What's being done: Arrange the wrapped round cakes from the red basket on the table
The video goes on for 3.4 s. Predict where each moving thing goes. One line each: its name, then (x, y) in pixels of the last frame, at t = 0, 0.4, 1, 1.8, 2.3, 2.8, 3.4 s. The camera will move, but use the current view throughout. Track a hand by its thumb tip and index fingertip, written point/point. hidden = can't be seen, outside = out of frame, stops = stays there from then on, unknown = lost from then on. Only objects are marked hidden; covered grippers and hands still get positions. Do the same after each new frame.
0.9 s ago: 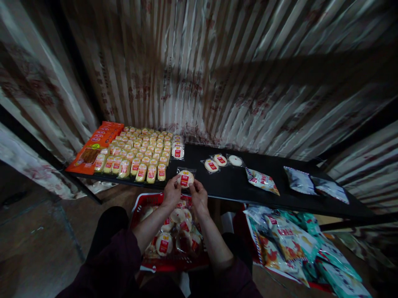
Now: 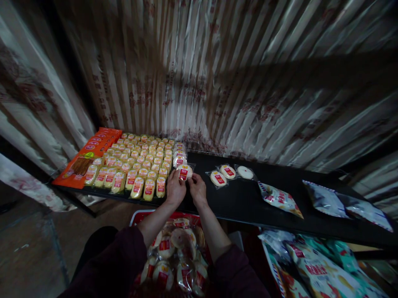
left hand: (181, 181)/(182, 170) (183, 179)/(181, 167) (183, 180)/(183, 168) (180, 181)/(180, 170) (181, 183)/(182, 172) (188, 187)/(189, 177) (201, 194)/(202, 184)
right hand: (189, 178)/(189, 174) (189, 173)/(188, 170) (187, 171)/(187, 167) (186, 172)/(189, 167) (186, 173)/(188, 168) (197, 181)/(195, 175) (208, 189)/(207, 181)

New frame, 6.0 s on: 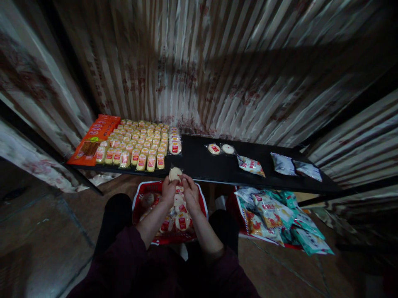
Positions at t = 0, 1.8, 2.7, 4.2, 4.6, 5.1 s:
wrapped round white cake with red label: (175, 175) (179, 170) (178, 155) (176, 148) stops

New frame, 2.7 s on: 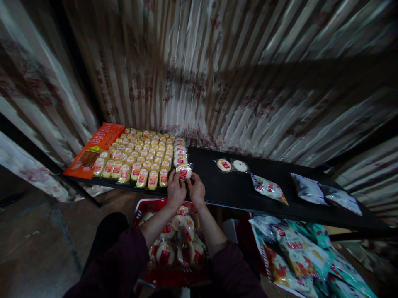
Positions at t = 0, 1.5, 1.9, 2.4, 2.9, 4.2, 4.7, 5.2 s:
wrapped round white cake with red label: (183, 172) (181, 163) (180, 162) (180, 161) (179, 166) (178, 169) stops
right hand: (188, 179)/(189, 173) (188, 164)/(191, 160) (186, 162)/(188, 159) (185, 163)/(188, 159) (188, 170)/(190, 164) unknown

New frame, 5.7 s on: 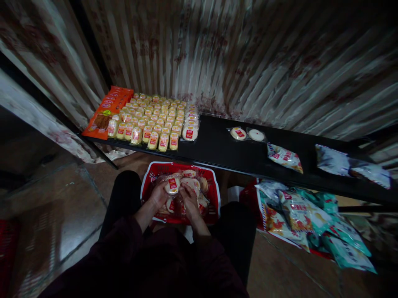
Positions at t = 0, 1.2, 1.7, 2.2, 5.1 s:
wrapped round white cake with red label: (172, 185) (182, 182) (180, 187) (182, 184) (184, 187)
left hand: (170, 182)/(173, 179) (177, 182)/(176, 180) (177, 185)/(177, 175) (176, 182)/(176, 177) (178, 189)/(178, 183)
right hand: (181, 188)/(181, 183) (183, 189)/(187, 184) (187, 186)/(186, 184) stops

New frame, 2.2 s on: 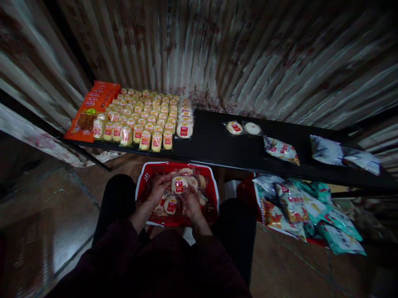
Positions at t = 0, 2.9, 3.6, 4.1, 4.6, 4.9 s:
wrapped round white cake with red label: (179, 185) (181, 187) (179, 188) (182, 182) (191, 167) (193, 155)
left hand: (172, 183)/(172, 178) (175, 190)/(174, 184) (175, 187)/(173, 185) (177, 182)/(178, 177) (181, 174)/(184, 165) (180, 165)/(184, 155)
right hand: (184, 186)/(186, 186) (186, 187)/(185, 184) (185, 189)/(185, 187) (189, 188)/(187, 182) (198, 170)/(197, 165) (199, 160)/(198, 156)

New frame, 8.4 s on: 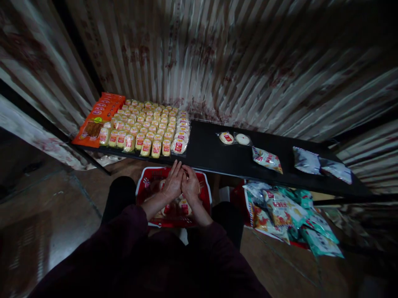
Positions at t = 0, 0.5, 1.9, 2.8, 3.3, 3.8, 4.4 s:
wrapped round white cake with red label: hidden hidden (175, 192) (175, 188) (180, 182) (187, 175) (191, 171)
left hand: (182, 179)/(186, 169) (163, 199)/(165, 187) (167, 202)/(171, 195) (169, 189)/(169, 184) (173, 182)/(173, 177) (181, 177)/(180, 171) (185, 174)/(183, 165)
right hand: (185, 174)/(181, 167) (176, 198)/(174, 191) unknown

